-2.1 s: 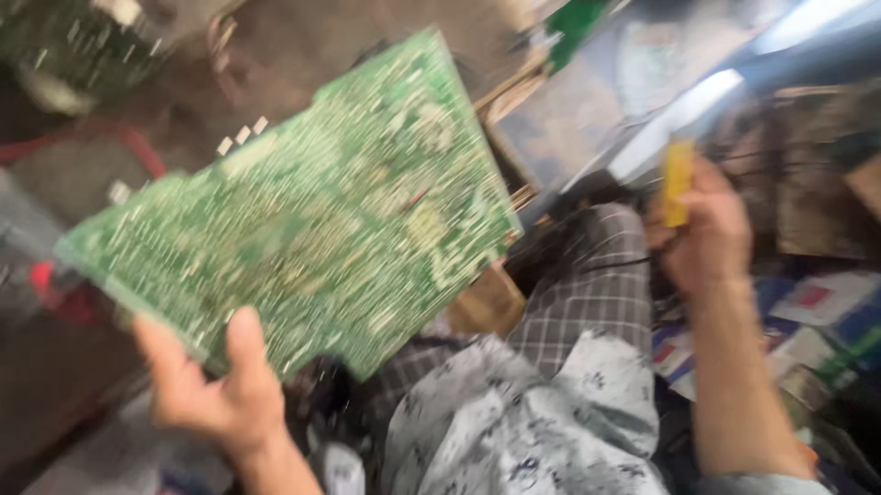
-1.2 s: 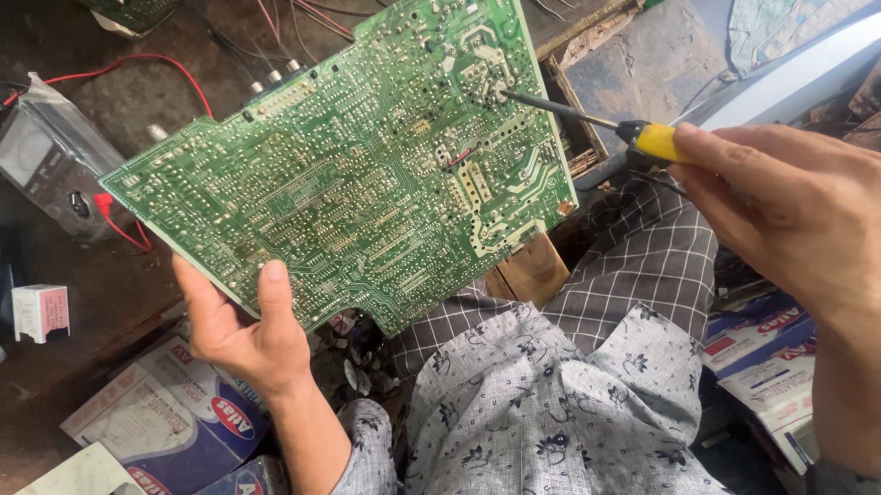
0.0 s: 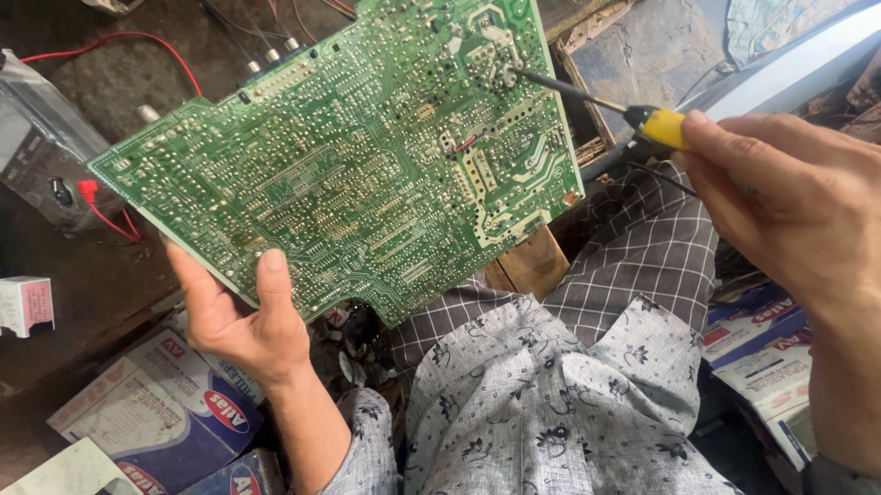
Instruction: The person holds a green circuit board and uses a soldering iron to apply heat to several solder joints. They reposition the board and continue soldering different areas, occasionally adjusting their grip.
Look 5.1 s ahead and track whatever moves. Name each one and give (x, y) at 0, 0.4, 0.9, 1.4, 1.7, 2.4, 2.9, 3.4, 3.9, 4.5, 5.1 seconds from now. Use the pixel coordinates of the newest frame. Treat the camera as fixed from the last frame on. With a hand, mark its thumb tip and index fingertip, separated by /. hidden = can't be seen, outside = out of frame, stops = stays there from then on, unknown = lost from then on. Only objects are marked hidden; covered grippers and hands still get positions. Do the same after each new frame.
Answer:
yellow-handled soldering iron: (658, 125) (654, 121) (662, 135) (646, 145) (649, 148) (647, 159) (630, 167) (620, 170) (610, 176) (608, 178) (602, 179)
right hand: (680, 152)/(681, 119) (676, 156)/(681, 120) (682, 161)/(685, 128) (664, 171)/(672, 140) (668, 175)/(675, 141) (675, 186)/(686, 155) (653, 186)/(657, 158) (639, 181)/(635, 163) (628, 189)/(626, 169) (627, 194)/(630, 170) (617, 202)/(627, 173)

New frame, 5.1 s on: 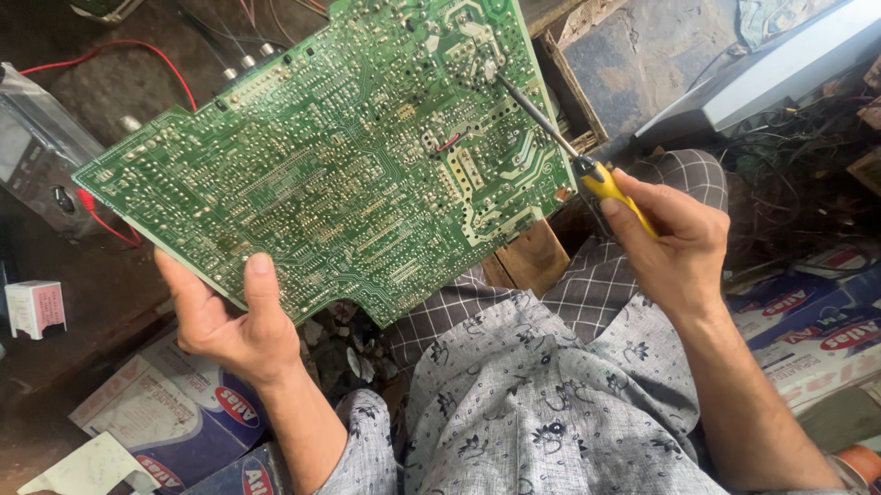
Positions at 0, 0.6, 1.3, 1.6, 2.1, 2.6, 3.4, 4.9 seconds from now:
yellow-handled soldering iron: (595, 177) (596, 179) (594, 180) (592, 182) (585, 184) (578, 190) (593, 185) (559, 196)
right hand: (610, 201)/(619, 170) (616, 197)/(616, 171) (611, 199)/(611, 173) (609, 198)/(609, 174) (604, 203)/(604, 179) (594, 209)/(590, 187) (611, 208)/(608, 184) (576, 221)/(565, 200)

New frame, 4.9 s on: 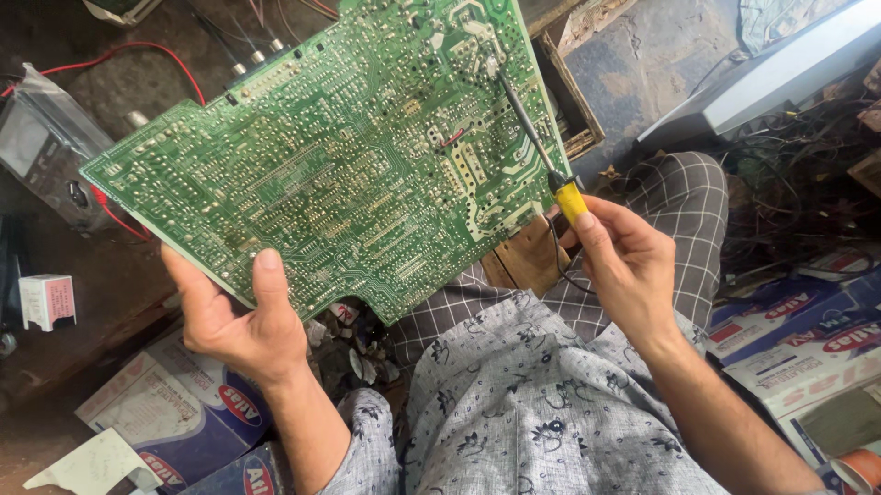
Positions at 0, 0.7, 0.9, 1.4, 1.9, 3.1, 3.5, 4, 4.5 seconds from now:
green circuit board: (352, 159) (354, 158) (355, 156) (384, 157) (384, 158) (380, 160) (369, 158) stops
yellow-handled soldering iron: (567, 195) (610, 183) (703, 120) (728, 150) (634, 156) (611, 172) (623, 171) (647, 170) (621, 153)
left hand: (264, 253)/(184, 229) (266, 250)/(184, 227) (267, 249)/(190, 222) (277, 241)/(212, 207) (275, 240)/(211, 207) (276, 237)/(209, 207) (276, 245)/(204, 220) (275, 248)/(199, 226) (275, 244)/(205, 218)
right hand: (584, 219)/(573, 199) (629, 211)/(624, 177) (726, 167)/(720, 157) (793, 193)/(774, 173) (680, 176)/(663, 159) (646, 191)/(628, 173) (658, 189)/(650, 170) (686, 191)/(689, 183) (658, 161)/(649, 161)

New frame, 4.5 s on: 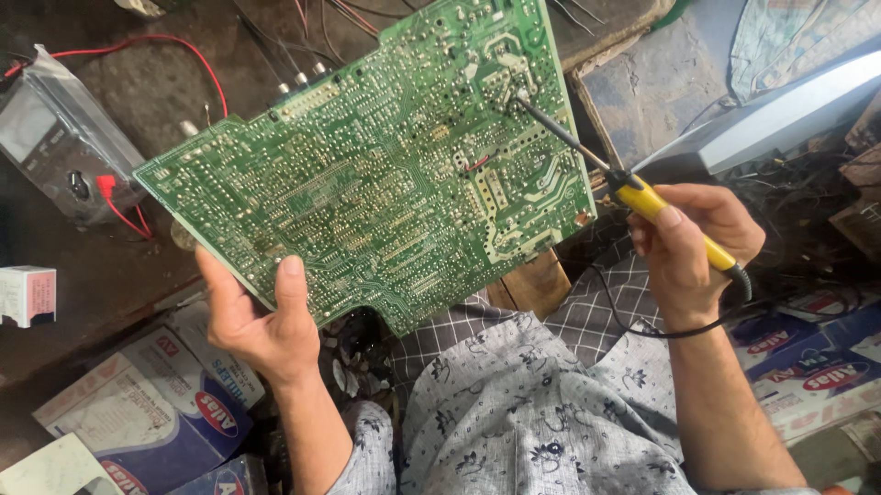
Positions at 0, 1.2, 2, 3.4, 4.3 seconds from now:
yellow-handled soldering iron: (635, 193) (626, 189) (623, 191) (616, 190) (607, 176)
left hand: (287, 258)/(218, 227) (281, 263)/(195, 238) stops
right hand: (671, 204)/(661, 202) (659, 202)/(647, 196) (656, 204)/(646, 199) (648, 201)/(641, 192) (641, 182)/(627, 171)

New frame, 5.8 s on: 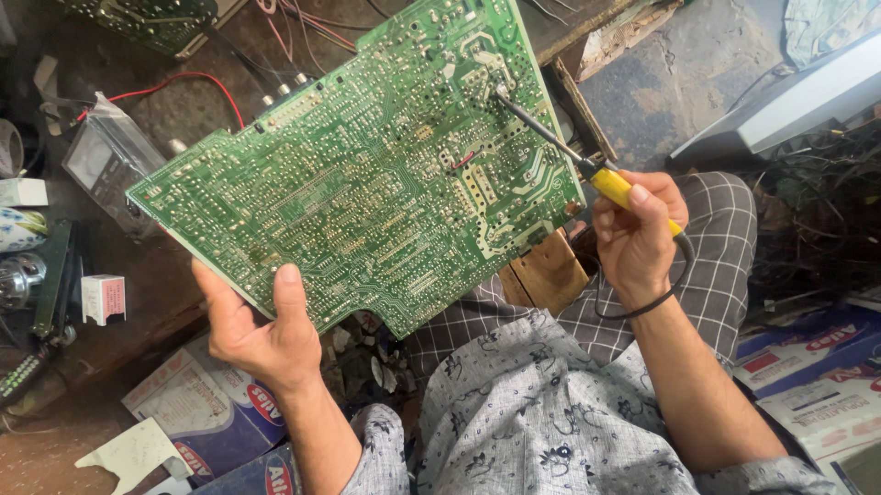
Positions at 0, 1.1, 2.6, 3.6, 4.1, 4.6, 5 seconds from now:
green circuit board: (374, 176) (376, 176) (409, 153) (395, 174) (360, 189) (354, 181) (361, 177)
yellow-handled soldering iron: (606, 180) (625, 176) (313, 191) (750, 195) (729, 164) (701, 149) (673, 147)
left hand: (284, 267)/(205, 248) (287, 264)/(220, 239) (360, 322)/(321, 313) (388, 266)/(326, 238) (396, 298)/(286, 264) (382, 291)/(304, 252) (382, 286)/(298, 252)
right hand: (642, 184)/(629, 175) (663, 180)/(646, 177) (325, 192)/(328, 177) (787, 219)/(786, 194) (788, 178)/(761, 169) (754, 161)/(728, 154) (716, 156)/(703, 145)

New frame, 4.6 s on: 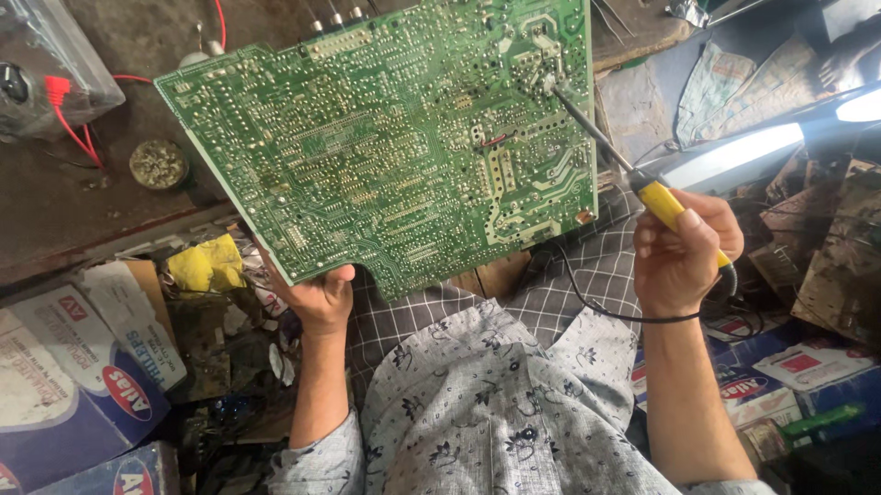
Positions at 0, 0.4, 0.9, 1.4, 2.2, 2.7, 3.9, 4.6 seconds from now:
yellow-handled soldering iron: (655, 197) (636, 190) (624, 188) (629, 195) (641, 181) (659, 169) (661, 169) (622, 188)
left hand: (353, 271)/(259, 212) (350, 266)/(247, 211) (350, 265)/(246, 205) (346, 257)/(237, 208) (345, 256)/(241, 205) (347, 253)/(245, 204) (347, 255)/(239, 209) (340, 250)/(234, 201)
right hand: (694, 214)/(672, 205) (669, 205)/(657, 194) (655, 201)/(639, 188) (661, 216)/(653, 202) (674, 188)/(659, 179) (700, 186)/(676, 178) (696, 182)/(686, 168) (654, 200)/(646, 191)

